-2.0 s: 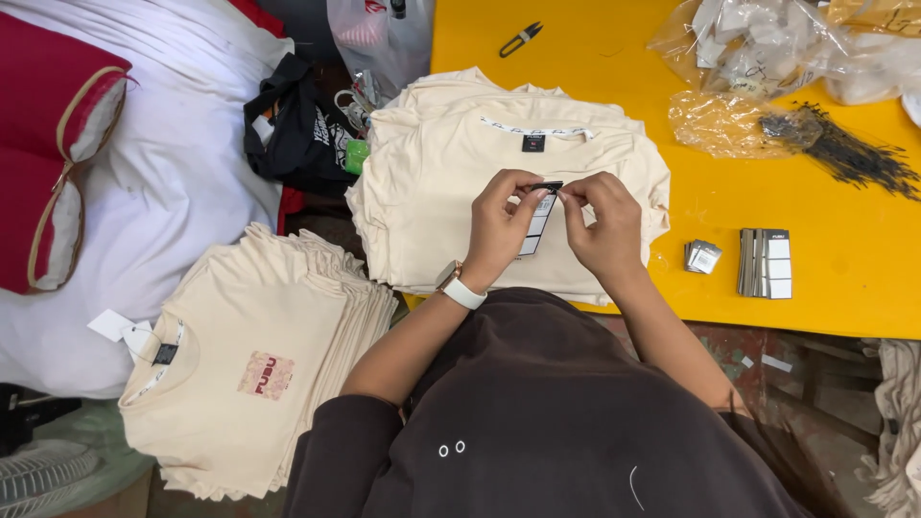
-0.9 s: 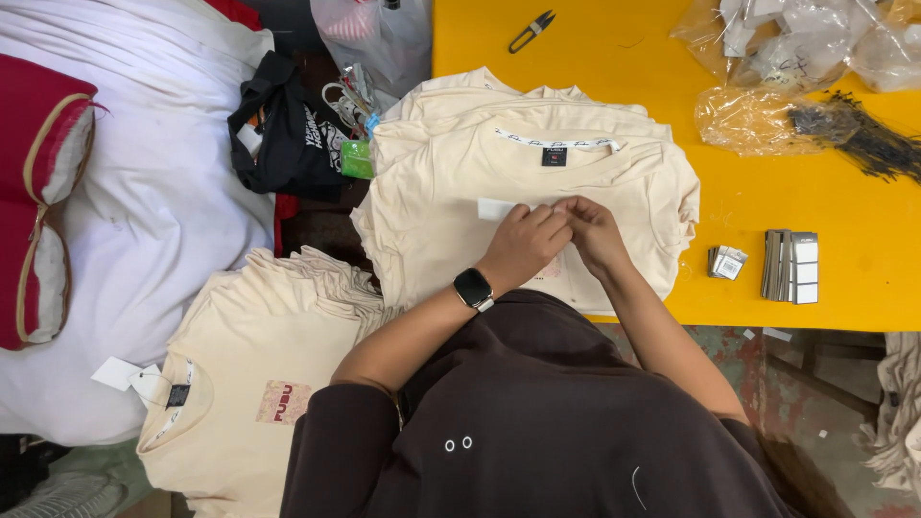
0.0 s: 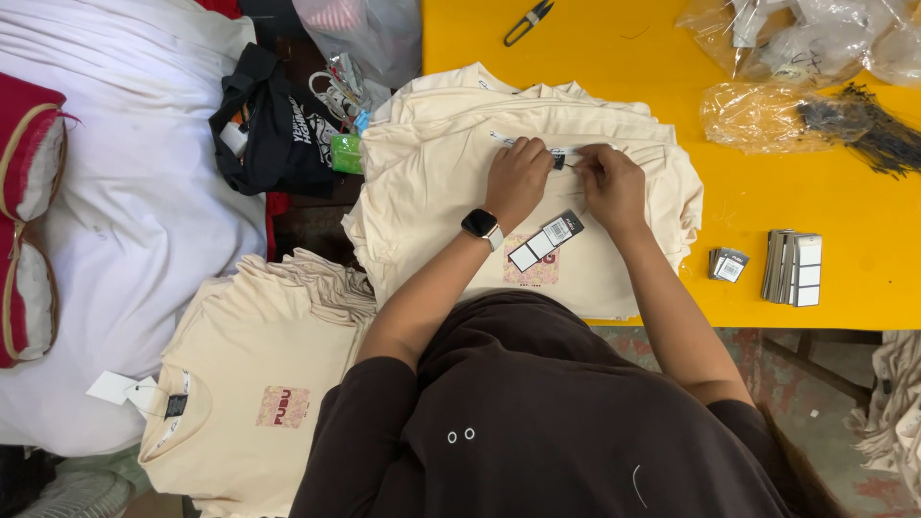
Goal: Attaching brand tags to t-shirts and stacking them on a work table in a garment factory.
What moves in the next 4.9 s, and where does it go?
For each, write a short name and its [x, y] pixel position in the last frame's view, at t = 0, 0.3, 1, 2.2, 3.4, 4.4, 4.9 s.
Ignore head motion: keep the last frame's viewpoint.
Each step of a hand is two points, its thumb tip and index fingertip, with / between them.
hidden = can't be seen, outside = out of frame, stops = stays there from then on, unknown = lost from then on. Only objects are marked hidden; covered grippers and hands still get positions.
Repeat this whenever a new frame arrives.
pair of black and white brand tags: [545, 240] [545, 240] [545, 240] [531, 208] [532, 206] [531, 209] [544, 211]
left hand: [548, 162]/[547, 168] [548, 162]/[547, 168] [552, 188]/[555, 185] [534, 168]/[533, 164] [535, 168]/[533, 156] [532, 168]/[532, 168] [408, 241]/[410, 242]
right hand: [579, 168]/[580, 153] [566, 170]/[576, 147] [568, 175]/[569, 149] [543, 153]/[543, 139] [539, 154]/[539, 152] [536, 161]/[534, 164] [683, 272]/[692, 282]

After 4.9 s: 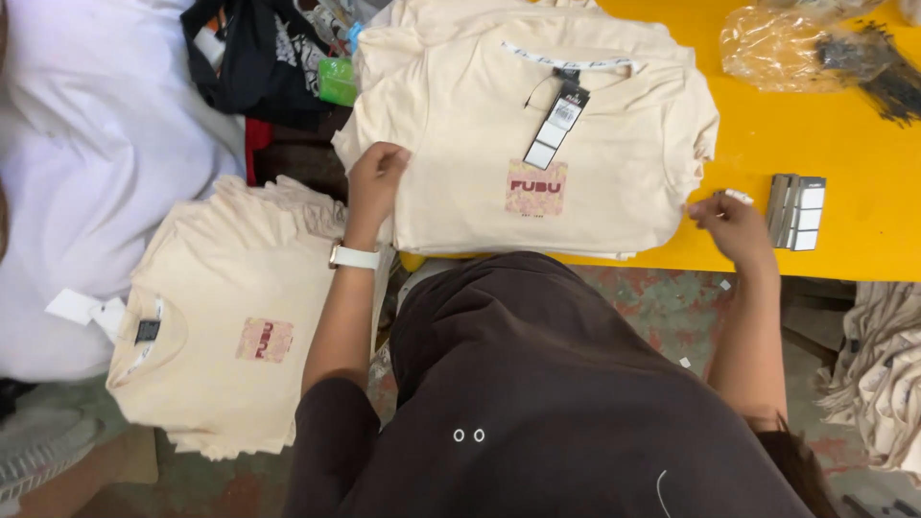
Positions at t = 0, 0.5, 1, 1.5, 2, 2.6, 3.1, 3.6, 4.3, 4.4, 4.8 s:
cream FUBU t-shirt: [535, 151] [539, 162] [533, 174] [565, 266] [457, 433] [387, 439] [406, 473] [452, 388] [368, 488] [352, 475] [268, 469]
pair of black and white brand tags: [557, 125] [553, 128] [542, 124] [517, 242] hidden hidden hidden hidden hidden hidden hidden
left hand: [408, 153]/[410, 155] [404, 227]/[393, 226] [396, 249]/[388, 265] [415, 358]/[390, 364] outside outside outside [390, 476]/[392, 468] outside outside [176, 514]/[186, 505]
right hand: [692, 203]/[699, 215] [675, 213]/[683, 217] [710, 134]/[712, 146] [719, 127]/[725, 141] [557, 224]/[558, 216] [460, 267]/[455, 254] [465, 285]/[450, 274] [508, 277]/[500, 274] [437, 292]/[404, 310] [359, 258]/[337, 269] [313, 316]/[283, 310]

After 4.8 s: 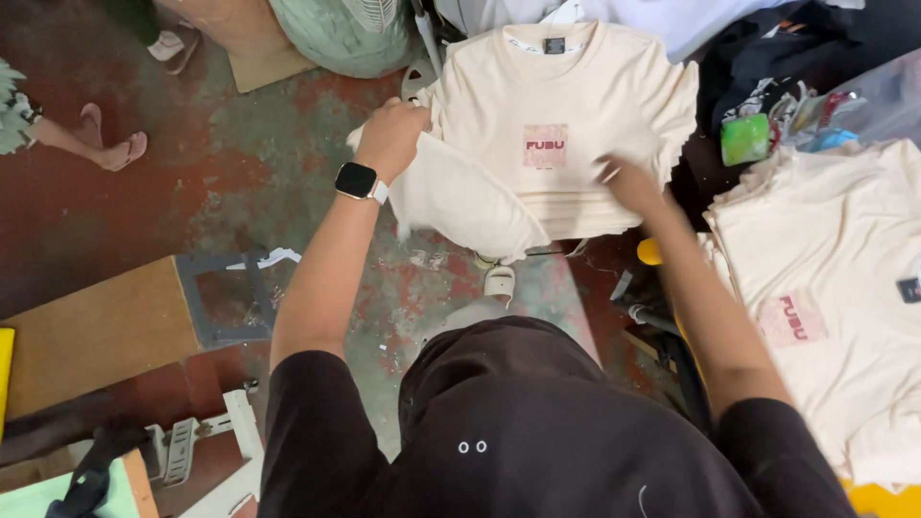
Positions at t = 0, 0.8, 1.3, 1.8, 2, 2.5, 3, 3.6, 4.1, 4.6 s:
cream FUBU t-shirt: [460, 199] [547, 90] [592, 42] [558, 123] [555, 137] [547, 127] stops
small black barcode tag: hidden hidden hidden hidden hidden hidden outside outside [840, 509] outside
left hand: [409, 129]/[420, 135] [351, 17]/[367, 25] [420, 152]/[434, 140] [518, 76]/[515, 49] [511, 109]/[508, 80] [486, 220]/[481, 196] [732, 380]/[749, 369] outside/[866, 512] outside/[855, 514] outside
right hand: [608, 190]/[598, 161] [772, 29]/[776, 11] [757, 92]/[744, 96] [609, 52]/[609, 33] [609, 89]/[607, 64] [610, 265]/[604, 262] [825, 517]/outside outside outside outside

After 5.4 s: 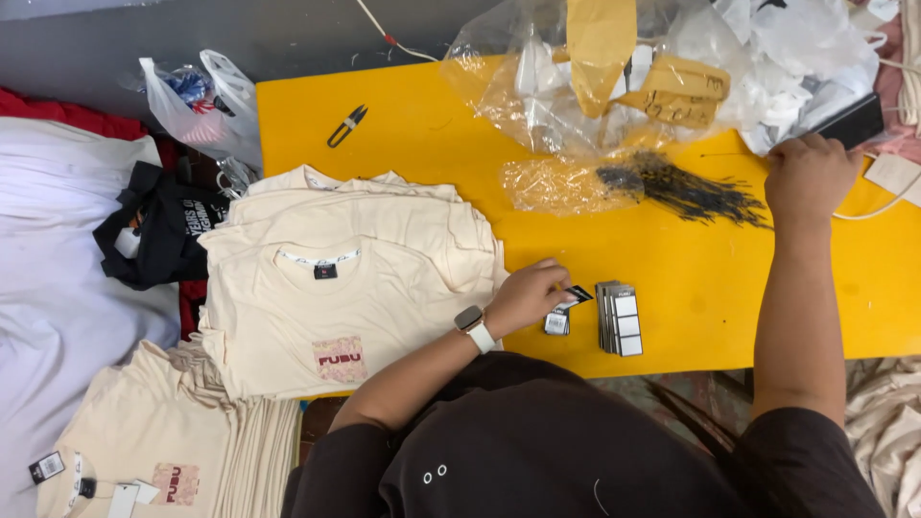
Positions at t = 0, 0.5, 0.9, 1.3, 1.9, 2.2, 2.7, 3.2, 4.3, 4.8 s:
long black and white brand tag: [574, 296] [512, 323] [439, 360] [387, 362] [303, 357] [292, 348] [314, 329] [337, 343] [343, 330] [343, 330]
small black barcode tag: [571, 298] [503, 334] [428, 372] [374, 362] [285, 348] [277, 338] [312, 334] [340, 330] [349, 314] [349, 314]
thin black tag string: [734, 155] [529, 317] [435, 357] [376, 354] [282, 349] [275, 336] [300, 333] [342, 293] stops
left hand: [574, 295]/[563, 294] [498, 343]/[489, 345] [415, 386]/[410, 381] [358, 369]/[351, 363] [270, 352]/[257, 339] [256, 347]/[250, 336] [283, 342]/[284, 337] [332, 329]/[321, 311] [322, 272]/[323, 272] [319, 274]/[317, 273]
right hand: [775, 158]/[771, 150] [554, 314]/[551, 312] [464, 351]/[462, 349] [402, 286]/[397, 287] [284, 349]/[283, 349] [278, 337]/[278, 339] [313, 328]/[308, 305] [346, 256]/[351, 255] [331, 280]/[320, 252] [339, 286]/[329, 257]

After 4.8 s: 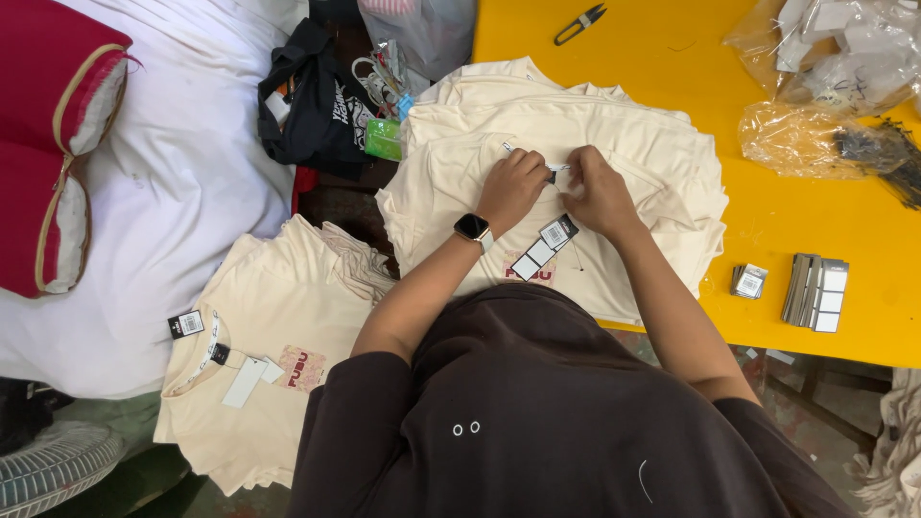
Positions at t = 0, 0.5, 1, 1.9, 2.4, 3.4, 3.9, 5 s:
cream FUBU t-shirt: [547, 230] [545, 230] [544, 226] [543, 229] [540, 229] [535, 233] [537, 235] [549, 258]
long black and white brand tag: [543, 249] [543, 249] [540, 240] [535, 223] [534, 222] [530, 225] [529, 225] [536, 232]
small black barcode tag: [557, 233] [557, 233] [551, 222] [541, 203] [535, 201] [534, 204] [533, 203] [542, 219]
thin black tag string: [568, 209] [558, 180] [555, 178] [550, 174] [543, 173] [538, 181] [536, 185] [535, 228]
left hand: [544, 180]/[545, 178] [540, 187]/[543, 179] [580, 233]/[581, 241] [539, 176]/[542, 174] [527, 179]/[535, 171] [531, 184]/[530, 183] [533, 186]/[530, 186] [404, 283]/[400, 290]
right hand: [565, 196]/[570, 162] [565, 188]/[565, 167] [526, 178]/[529, 165] [551, 157]/[551, 155] [548, 166]/[550, 170] [540, 178]/[540, 182] [535, 183]/[540, 188] [693, 276]/[715, 281]

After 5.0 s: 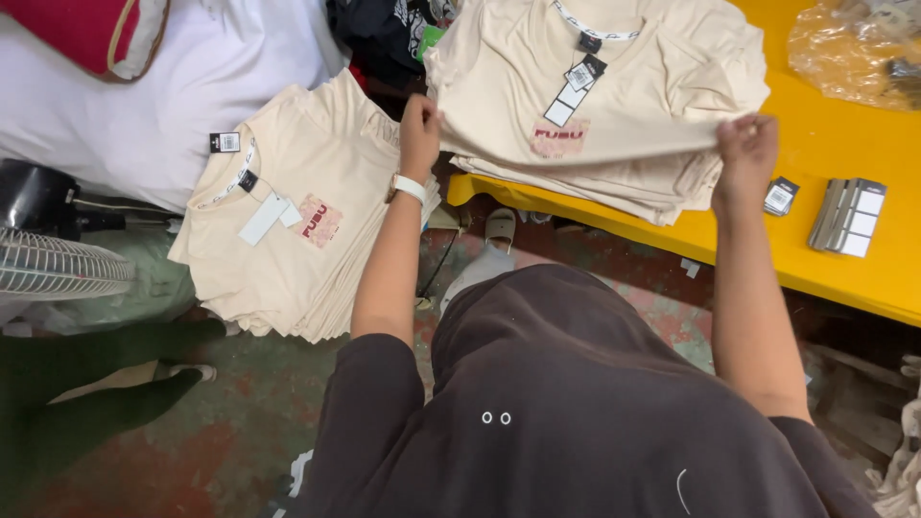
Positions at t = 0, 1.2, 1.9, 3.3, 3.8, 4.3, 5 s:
cream FUBU t-shirt: [583, 94] [453, 238] [440, 319] [300, 211] stops
long black and white brand tag: [573, 92] hidden hidden [196, 127] stops
small black barcode tag: [581, 75] hidden hidden [214, 168] stops
small black barcode tag: [780, 197] [780, 197] [780, 197] [780, 197] [780, 197] [765, 190] [745, 176]
left hand: [437, 111]/[432, 115] [273, 313]/[241, 303] [270, 375]/[264, 370] [325, 329]/[330, 331] [464, 229]/[466, 218] [606, 216]/[609, 206] [761, 176]/[755, 176]
right hand: [725, 127]/[747, 127] [611, 148]/[601, 112] [539, 216]/[522, 200] [423, 180]/[408, 167] [630, 202]/[628, 191] [761, 204]/[785, 166] [877, 175]/[908, 162]

